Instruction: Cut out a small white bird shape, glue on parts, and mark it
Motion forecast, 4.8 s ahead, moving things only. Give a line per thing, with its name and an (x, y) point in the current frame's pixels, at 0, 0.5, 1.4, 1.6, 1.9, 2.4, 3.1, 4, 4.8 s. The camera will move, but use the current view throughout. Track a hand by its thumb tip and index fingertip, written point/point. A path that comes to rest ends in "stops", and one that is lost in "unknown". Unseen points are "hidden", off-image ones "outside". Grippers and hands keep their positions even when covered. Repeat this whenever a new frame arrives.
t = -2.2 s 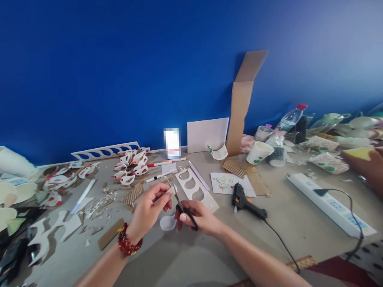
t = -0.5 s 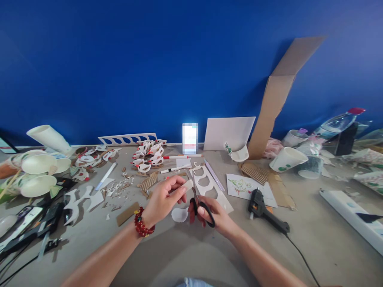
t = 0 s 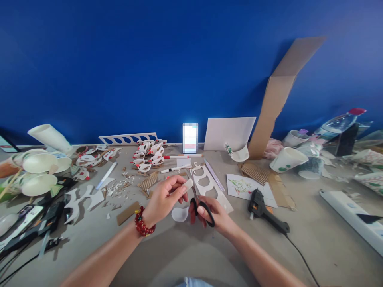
short white cardboard strip: (186, 185) (186, 185) (186, 185) (185, 185) (182, 184) (175, 179) (177, 177) (178, 172) (184, 173)
left hand: (187, 187)/(189, 188) (187, 187)/(190, 188) (186, 186)/(189, 187) (184, 185)/(188, 185) (183, 184)/(185, 184) (179, 178)/(176, 170) (183, 181)/(184, 189) (180, 179)/(180, 186) (185, 186)/(183, 196)
right hand: (197, 207)/(192, 213) (196, 207)/(194, 214) (196, 207)/(195, 216) (196, 207)/(198, 216) (195, 206)/(198, 216) (193, 207)/(201, 218) stops

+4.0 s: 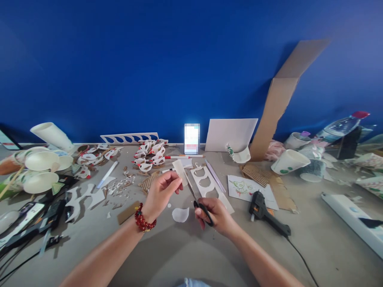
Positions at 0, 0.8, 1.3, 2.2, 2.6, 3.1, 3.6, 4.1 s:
short white cardboard strip: (180, 172) (186, 174) (190, 174) (197, 181) (199, 185) (199, 192) hidden hidden
left hand: (182, 180)/(182, 187) (187, 187)/(185, 196) (185, 187)/(183, 193) (186, 184)/(185, 191) (187, 185)/(185, 192) (185, 185)/(185, 190) (184, 183)/(184, 188) (183, 182)/(183, 187)

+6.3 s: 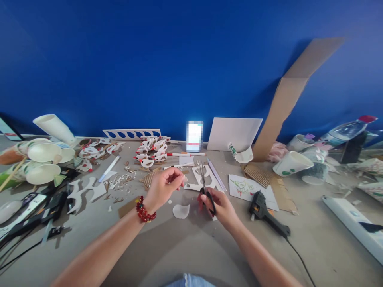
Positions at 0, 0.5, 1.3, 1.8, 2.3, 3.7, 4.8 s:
black-handled scissors: (205, 191) (211, 193) (200, 203) stops
small white round cutout: (184, 178) (199, 198) (190, 186) stops
left hand: (183, 177)/(184, 181) (198, 196)/(195, 200) (189, 185)/(189, 187) (189, 186)/(189, 188) (189, 184)/(189, 187) (186, 181)/(186, 184) (188, 184)/(189, 191)
right hand: (200, 194)/(201, 201) (201, 200)/(203, 203) (198, 211)/(201, 216) (198, 211)/(203, 219) (199, 210)/(204, 219) (197, 212)/(209, 216) (196, 212)/(206, 217)

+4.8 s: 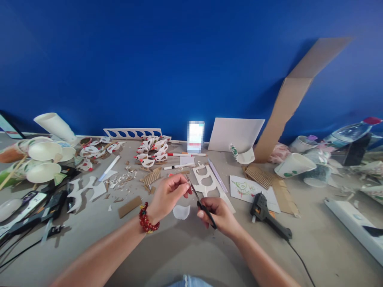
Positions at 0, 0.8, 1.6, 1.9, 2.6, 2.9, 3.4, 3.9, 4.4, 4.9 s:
black-handled scissors: (200, 205) (201, 204) (201, 204) (202, 204) (202, 204) (202, 204) (201, 203) (211, 194) (212, 194) (201, 202)
small white round cutout: (190, 185) (191, 185) (191, 185) (190, 185) (189, 186) (189, 186) (190, 186) (195, 193) (201, 202) (193, 187)
left hand: (188, 184)/(190, 192) (190, 185)/(191, 192) (189, 185)/(191, 192) (189, 185)/(191, 192) (187, 183)/(189, 190) (186, 182)/(189, 188) (187, 182)/(190, 187) (193, 191)/(193, 195) (198, 202)/(197, 206) (191, 186)/(192, 189)
right hand: (197, 214)/(207, 219) (199, 213)/(204, 219) (199, 213)/(206, 219) (199, 213)/(207, 219) (199, 212)/(208, 219) (199, 213)/(208, 219) (199, 211)/(206, 220) (202, 201)/(203, 204) (202, 203)/(205, 207) (197, 209)/(202, 215)

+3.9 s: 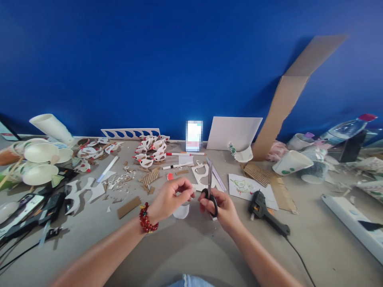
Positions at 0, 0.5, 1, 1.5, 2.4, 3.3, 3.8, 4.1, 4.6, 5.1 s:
black-handled scissors: (209, 193) (210, 193) (199, 201) (199, 202) (204, 192) (208, 187) (223, 201) (221, 200) (215, 199) (215, 194)
small white round cutout: (194, 192) (199, 201) (192, 187) (191, 185) (186, 185) (169, 202) hidden hidden hidden hidden
left hand: (192, 190)/(192, 195) (197, 201)/(196, 205) (190, 185)/(191, 188) (190, 184)/(189, 188) (185, 180)/(185, 184) (168, 195)/(168, 200) (171, 196)/(171, 199) (170, 194)/(172, 198) (180, 211)/(182, 201) (194, 184)/(196, 183)
right hand: (200, 200)/(202, 203) (200, 202)/(204, 206) (196, 208)/(200, 214) (195, 210)/(201, 216) (198, 199)/(202, 201) (204, 193)/(212, 194) (216, 205)/(227, 210) (215, 205)/(226, 210) (209, 202)/(218, 206) (210, 196)/(212, 201)

